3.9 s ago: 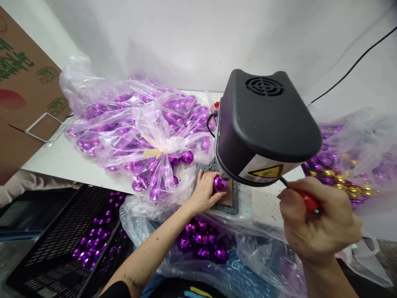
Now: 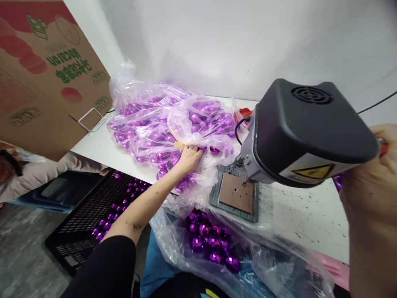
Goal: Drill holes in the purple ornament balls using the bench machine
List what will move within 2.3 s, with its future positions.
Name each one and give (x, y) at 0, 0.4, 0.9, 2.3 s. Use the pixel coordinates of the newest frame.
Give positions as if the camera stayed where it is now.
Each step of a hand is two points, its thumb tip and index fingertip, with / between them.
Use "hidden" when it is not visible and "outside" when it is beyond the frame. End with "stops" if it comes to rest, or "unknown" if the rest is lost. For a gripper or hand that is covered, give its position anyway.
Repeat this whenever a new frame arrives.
purple ornament ball: hidden (212, 169) (229, 184) (239, 189)
left hand: (200, 157)/(205, 154) (215, 177)/(216, 159) (235, 185)/(231, 178) (244, 197)/(242, 180)

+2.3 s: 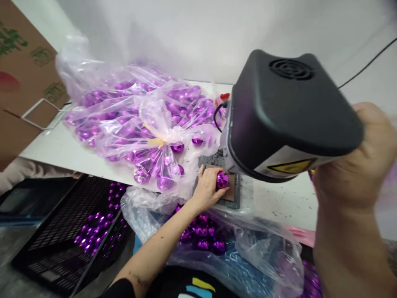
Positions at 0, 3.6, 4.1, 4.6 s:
left hand: (227, 186)/(225, 170) (225, 189)/(224, 174) (192, 187)/(200, 181) (188, 171)/(187, 154)

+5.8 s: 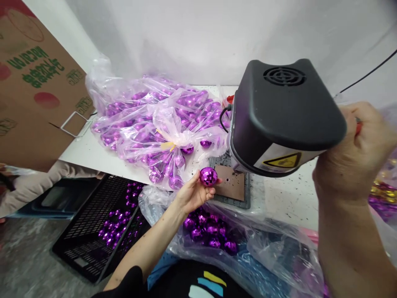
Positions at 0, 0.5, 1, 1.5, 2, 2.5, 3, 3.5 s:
red-handled drill press lever: (358, 127) (358, 129) (359, 130) (357, 128) (357, 126) (357, 126) (359, 148) (310, 207)
purple ornament ball: (208, 176) (96, 196) hidden hidden hidden hidden hidden hidden
purple ornament ball: (187, 149) (187, 149) (191, 155) (195, 163) (222, 173) (230, 178) stops
left hand: (201, 167)/(216, 176) (97, 189)/(94, 190) (195, 150)/(195, 144) (190, 156)/(199, 159) (227, 175)/(223, 168) (234, 184)/(232, 170) (235, 184)/(234, 173) (237, 185)/(235, 172)

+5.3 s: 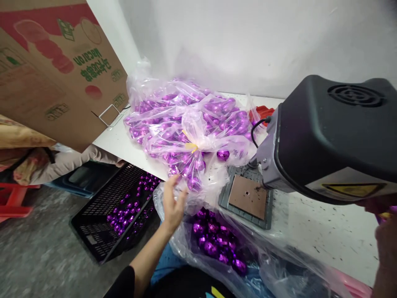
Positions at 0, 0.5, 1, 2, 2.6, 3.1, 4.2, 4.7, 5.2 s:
red-handled drill press lever: hidden hidden hidden outside outside outside (360, 253) (342, 247) outside
purple ornament ball: hidden (211, 170) (214, 167) (244, 186) (251, 189) stops
left hand: (186, 189)/(180, 174) (185, 165)/(172, 157) (218, 173)/(217, 164) (251, 191)/(248, 179) (257, 196)/(254, 184) (257, 199)/(255, 183) (259, 201)/(258, 186) (257, 200)/(258, 185) (260, 200)/(257, 184)

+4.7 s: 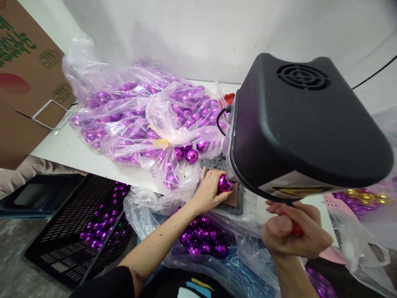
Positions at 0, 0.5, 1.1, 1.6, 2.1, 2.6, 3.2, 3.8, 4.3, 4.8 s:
red-handled drill press lever: (295, 228) (355, 198) hidden hidden (356, 139) (382, 145) (384, 144) (384, 145) (385, 143) (381, 158)
purple ornament ball: (192, 156) (192, 156) (192, 156) (191, 154) (208, 188) (219, 183) (222, 181) (217, 179) (225, 183) (225, 183)
left hand: (229, 191)/(229, 176) (231, 191)/(227, 175) (201, 222)/(201, 207) (198, 157)/(192, 147) (211, 182)/(212, 180) (223, 190)/(221, 174) (223, 187)/(226, 173) (220, 185)/(218, 170) (230, 191)/(228, 175) (230, 188)/(228, 176)
right hand: (271, 208)/(269, 205) (336, 189)/(313, 177) (334, 138)/(323, 149) (326, 126)/(325, 143) (332, 122)/(329, 143) (358, 122)/(321, 138) (351, 121)/(324, 142) (356, 122)/(323, 140) (357, 120)/(325, 143) (345, 140)/(323, 151)

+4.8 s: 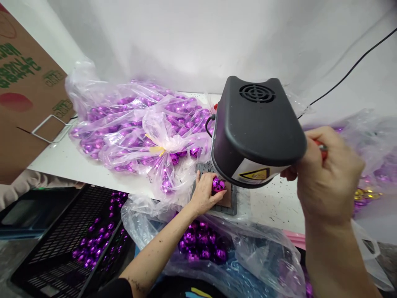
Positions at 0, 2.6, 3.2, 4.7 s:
red-handled drill press lever: (321, 150) (317, 142) stops
purple ornament ball: hidden hidden (190, 180) (211, 183)
left hand: (223, 189)/(221, 178) (177, 166)/(179, 163) (189, 188)/(193, 172) (216, 190)/(212, 175)
right hand: (294, 139)/(287, 148) (289, 133)/(286, 139) (288, 127)/(285, 138) (296, 127)/(287, 140)

